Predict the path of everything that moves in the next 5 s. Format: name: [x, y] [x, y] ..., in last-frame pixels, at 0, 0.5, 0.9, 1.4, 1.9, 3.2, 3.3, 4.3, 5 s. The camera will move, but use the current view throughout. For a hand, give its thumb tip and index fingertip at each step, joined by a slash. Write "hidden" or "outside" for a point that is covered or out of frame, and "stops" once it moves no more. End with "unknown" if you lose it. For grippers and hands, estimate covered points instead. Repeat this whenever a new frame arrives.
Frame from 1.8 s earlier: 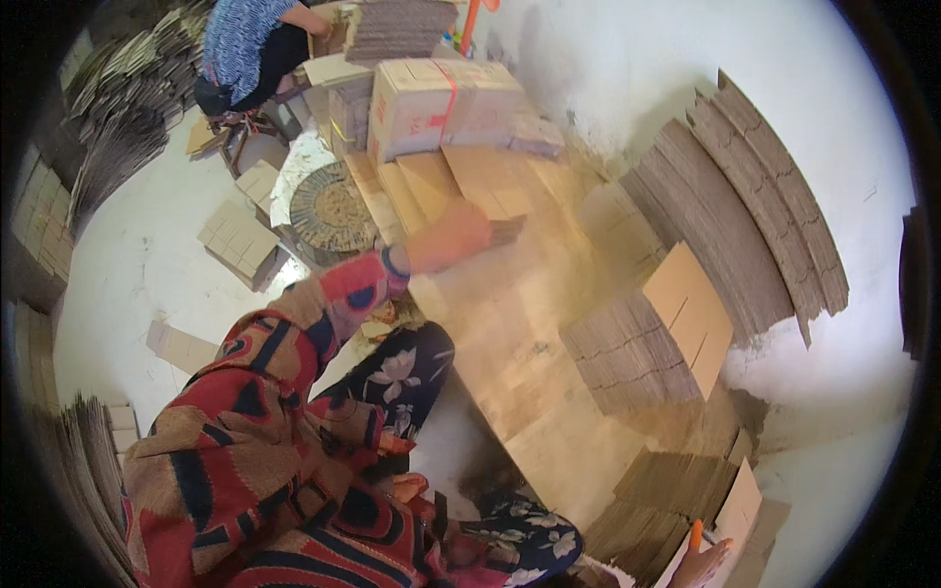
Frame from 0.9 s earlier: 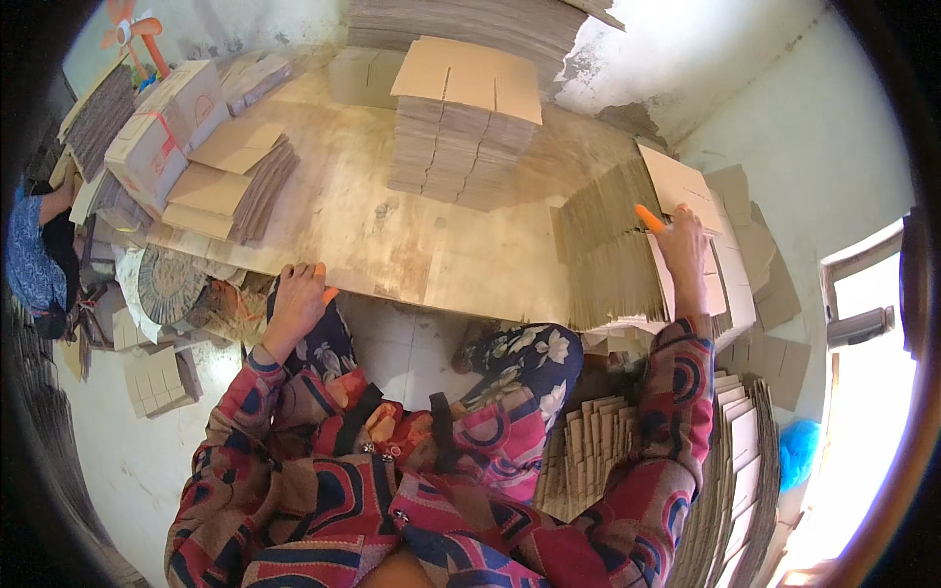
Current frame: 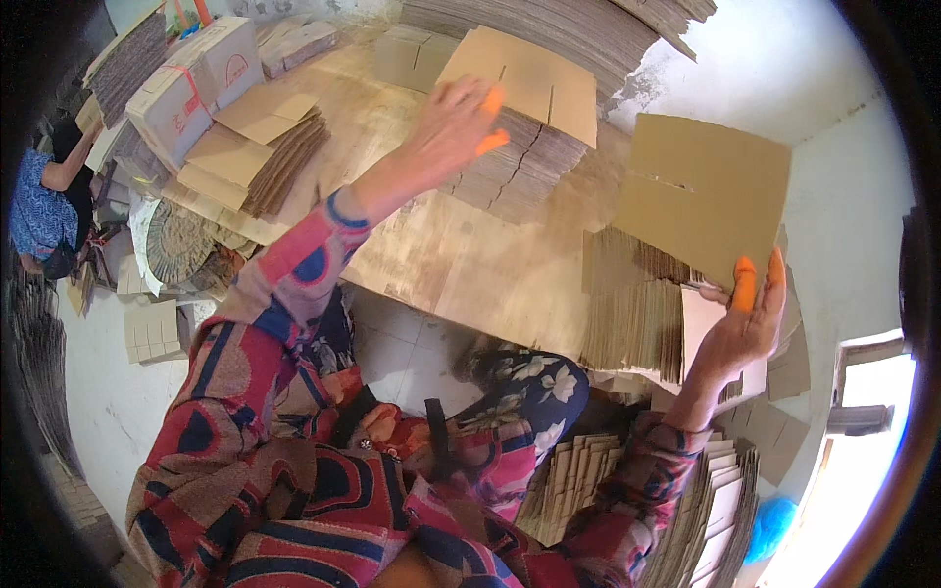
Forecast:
single-slot cardboard sheet: [704, 198] [677, 223] [717, 245] [645, 250] [577, 224] [526, 227] [526, 228] [526, 238] [528, 238]
long two-slot cardboard sheet: [529, 82] [532, 83] [570, 67] [466, 255] [460, 262] [453, 264] [453, 264] [457, 273] [458, 272]
left hand: [498, 138]/[499, 100] [526, 110]/[513, 100] [541, 89]/[550, 79] [465, 229]/[463, 220] [470, 241]/[463, 231] [476, 242]/[476, 234] [475, 242]/[475, 233] [478, 251]/[479, 236] [478, 252]/[479, 239]
right hand: [758, 270]/[780, 252] [672, 321]/[690, 318] [682, 367]/[729, 369] [680, 340]/[692, 321] [642, 289]/[663, 235] [570, 251]/[572, 227] [570, 251]/[571, 226] [548, 258]/[566, 197] [563, 250]/[564, 190]

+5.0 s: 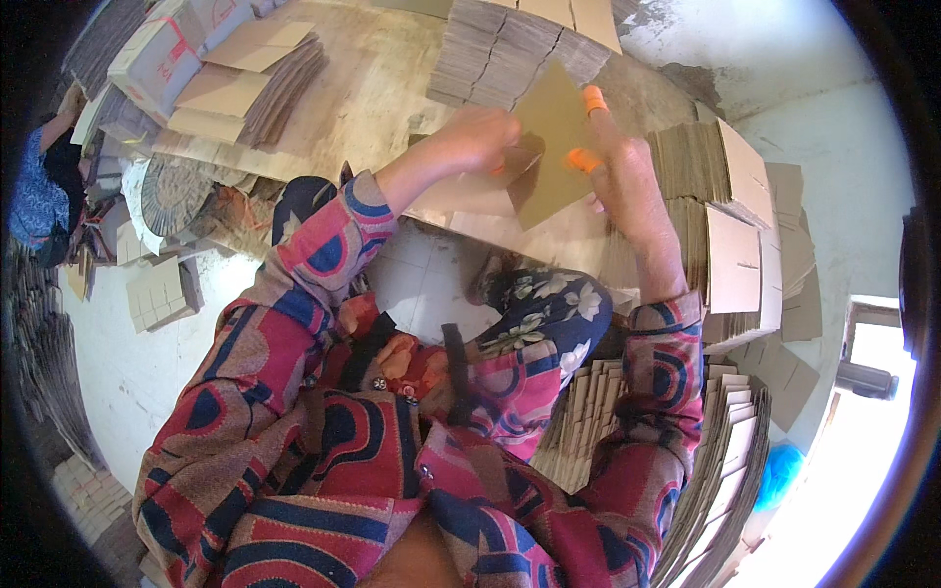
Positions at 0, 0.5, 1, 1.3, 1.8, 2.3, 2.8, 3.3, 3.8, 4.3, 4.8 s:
single-slot cardboard sheet: [551, 144] [551, 145] [559, 139] [554, 142] [526, 191] [535, 184] [534, 185] [531, 185] [531, 215] [528, 223] [531, 147]
single-slot cardboard sheet: [745, 172] [745, 172] [745, 172] [745, 172] [745, 172] [745, 172] [742, 163] [774, 146] [569, 101] [540, 117] [477, 172]
left hand: [494, 163]/[494, 150] [495, 164]/[497, 148] [498, 154]/[499, 144] [497, 162]/[500, 151] [505, 167]/[502, 157] [500, 176]/[499, 141] [450, 172]/[439, 134] [445, 173]/[437, 132] [461, 164]/[460, 155] [458, 160]/[456, 155] [474, 166]/[468, 159]
right hand: [588, 156]/[589, 95] [579, 152]/[585, 93] [593, 165]/[596, 99] [591, 164]/[584, 100] [542, 208]/[565, 149] [621, 180]/[642, 151] [706, 175]/[727, 193] [770, 167]/[780, 164] [677, 132]/[691, 93] [644, 141]/[654, 99] [521, 205]/[527, 161]

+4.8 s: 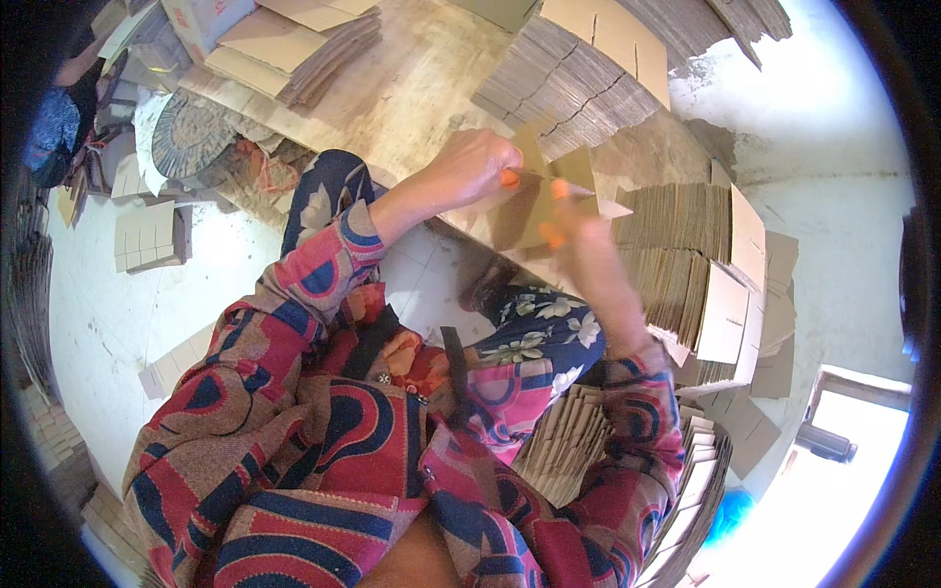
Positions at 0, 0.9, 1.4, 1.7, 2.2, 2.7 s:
single-slot cardboard sheet: [570, 176] [558, 246] hidden hidden hidden hidden
long two-slot cardboard sheet: [497, 198] [532, 219] [435, 41] outside [296, 18] [296, 18]
single-slot cardboard sheet: [526, 191] [535, 225] hidden hidden hidden hidden
single-slot cardboard sheet: [747, 235] [747, 235] [747, 235] [746, 222] [780, 217] [754, 174]
left hand: [512, 182]/[507, 173] [511, 197]/[524, 191] [393, 84]/[401, 52] [310, 35]/[310, 9] [374, 43]/[351, 31] [590, 69]/[595, 52]
right hand: [550, 229]/[564, 189] [567, 236]/[563, 222] [712, 227]/[744, 234] [724, 240]/[730, 255] [771, 258]/[780, 252] [749, 262]/[767, 254]

